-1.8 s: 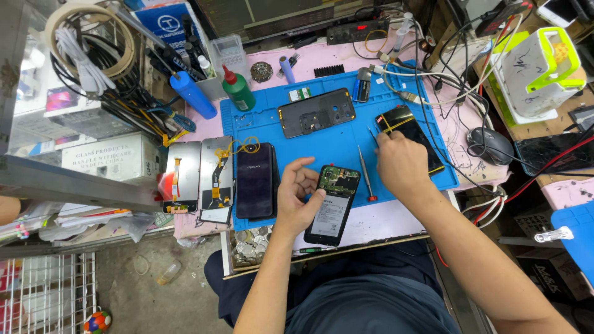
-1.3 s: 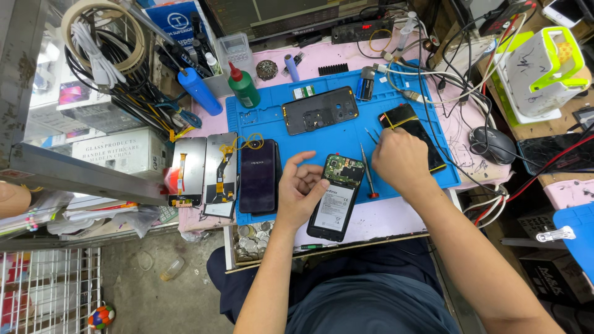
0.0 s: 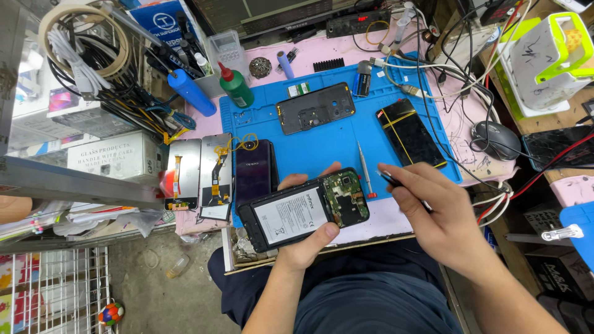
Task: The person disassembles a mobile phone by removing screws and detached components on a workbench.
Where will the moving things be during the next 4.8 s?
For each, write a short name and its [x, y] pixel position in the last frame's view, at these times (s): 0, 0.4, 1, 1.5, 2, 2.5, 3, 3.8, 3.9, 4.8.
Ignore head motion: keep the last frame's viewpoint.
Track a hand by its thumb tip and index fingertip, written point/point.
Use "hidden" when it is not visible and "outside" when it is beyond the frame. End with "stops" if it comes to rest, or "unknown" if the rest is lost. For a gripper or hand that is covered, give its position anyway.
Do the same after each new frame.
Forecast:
opened phone with exposed battery and circuit board: [304, 211] [307, 217] [303, 222] [298, 217] [291, 214] [288, 216] [292, 225] [300, 236] [298, 235] [311, 226]
black tweezers: [408, 192] [398, 190] [394, 192] [396, 190] [394, 222] [386, 247] [374, 240] [368, 244] [367, 243] [383, 255]
left hand: [337, 228]/[307, 176] [343, 238]/[313, 180] [341, 240]/[309, 183] [334, 233]/[302, 173] [330, 228]/[289, 172] [321, 230]/[288, 173] [329, 232]/[291, 187] [339, 230]/[290, 211] [336, 232]/[291, 208] [350, 227]/[294, 191]
right hand: [400, 193]/[388, 167] [399, 194]/[386, 176] [402, 193]/[386, 182] [395, 206]/[385, 179] [388, 233]/[381, 201] [376, 257]/[378, 246] [360, 255]/[374, 246] [352, 245]/[354, 209] [351, 249]/[352, 217] [367, 223]/[347, 209]

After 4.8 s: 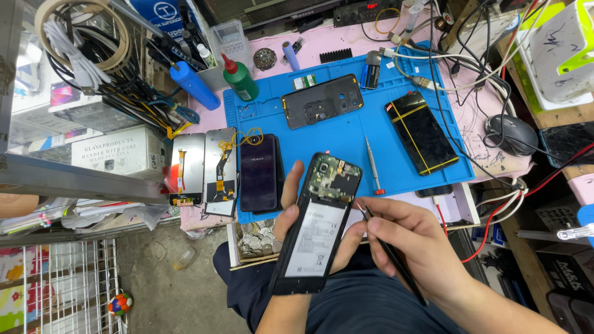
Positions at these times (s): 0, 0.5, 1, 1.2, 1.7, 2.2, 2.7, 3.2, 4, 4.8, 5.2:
opened phone with exposed battery and circuit board: [317, 225] [350, 203] [350, 203] [354, 204] [358, 199] [349, 201] [342, 207] [346, 211] [344, 214] [347, 211] [349, 199]
black tweezers: [393, 255] [397, 237] [398, 228] [389, 197] [387, 205] [387, 194] [400, 198] [396, 207] [394, 208] [402, 221] [398, 208]
left hand: [358, 227]/[300, 189] [367, 281]/[315, 188] [355, 251]/[320, 194] [364, 253]/[328, 201] [371, 248]/[341, 206] [352, 237]/[320, 188] [333, 243]/[311, 181] [327, 252]/[312, 187] [323, 259]/[312, 195] [334, 251]/[313, 185] [339, 226]/[317, 177]
right hand: [376, 222]/[355, 206] [377, 196]/[367, 174] [380, 196]/[372, 176] [379, 196]/[377, 175] [378, 193]/[378, 172] [381, 198]/[379, 178] [391, 202]/[386, 185] [393, 218]/[383, 200] [394, 218]/[381, 199] [387, 208]/[388, 186] [385, 204]/[384, 177]

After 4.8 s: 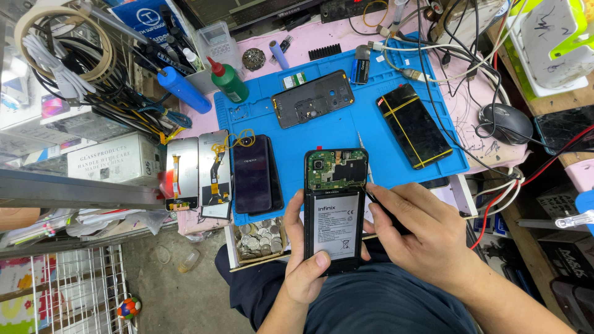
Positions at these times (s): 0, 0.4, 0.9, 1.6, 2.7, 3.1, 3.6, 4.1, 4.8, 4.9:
opened phone with exposed battery and circuit board: [335, 210] [339, 197] [337, 194] [329, 198] [326, 191] [325, 191] [326, 193] [330, 196] stops
black tweezers: [390, 216] [387, 203] [380, 214] [369, 206] [373, 197] [366, 186] [345, 180] [352, 179] stops
left hand: [323, 251]/[301, 185] [330, 225]/[307, 177] [355, 207]/[347, 179] [354, 214]/[337, 182] [343, 203]/[302, 159] [336, 192]/[317, 157] [345, 200]/[300, 162] [333, 181]/[331, 158] [344, 188]/[343, 176] [342, 188]/[343, 180]
right hand: [375, 204]/[374, 183] [374, 200]/[372, 173] [366, 202]/[366, 182] [358, 202]/[359, 187] [357, 194]/[358, 180] [354, 187]/[355, 174] [347, 186]/[344, 175] [346, 183]/[347, 167] [356, 181]/[355, 172] [355, 183]/[355, 174]

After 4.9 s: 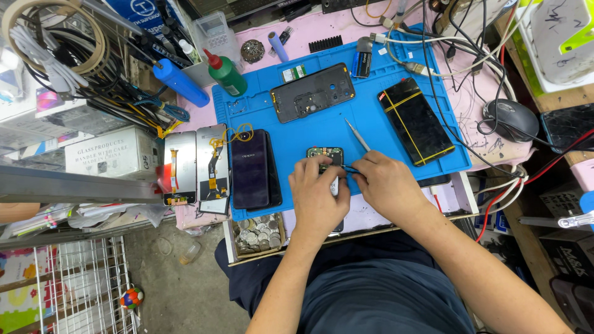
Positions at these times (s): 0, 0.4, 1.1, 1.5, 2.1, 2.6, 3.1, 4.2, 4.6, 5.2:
black tweezers: [354, 172] [352, 176] [353, 180] [355, 175] [351, 175] [348, 176] [341, 174] [341, 170] [348, 175] [347, 172]
left hand: [343, 183]/[343, 175] [327, 176]/[323, 154] [328, 175]/[309, 138] [336, 173]/[320, 143] [339, 180]/[334, 164] [336, 180]/[328, 171] [333, 181]/[327, 174] [333, 184]/[335, 154] [331, 182]/[322, 149] [332, 183]/[319, 151]
right hand: [356, 178]/[356, 169] [352, 178]/[355, 174] [346, 179]/[347, 170] [346, 177]/[342, 170] [346, 179]/[343, 173] [344, 181]/[341, 175] [340, 176]/[344, 177] [340, 172]/[346, 174] [341, 177]/[344, 175] [344, 176]/[346, 173]

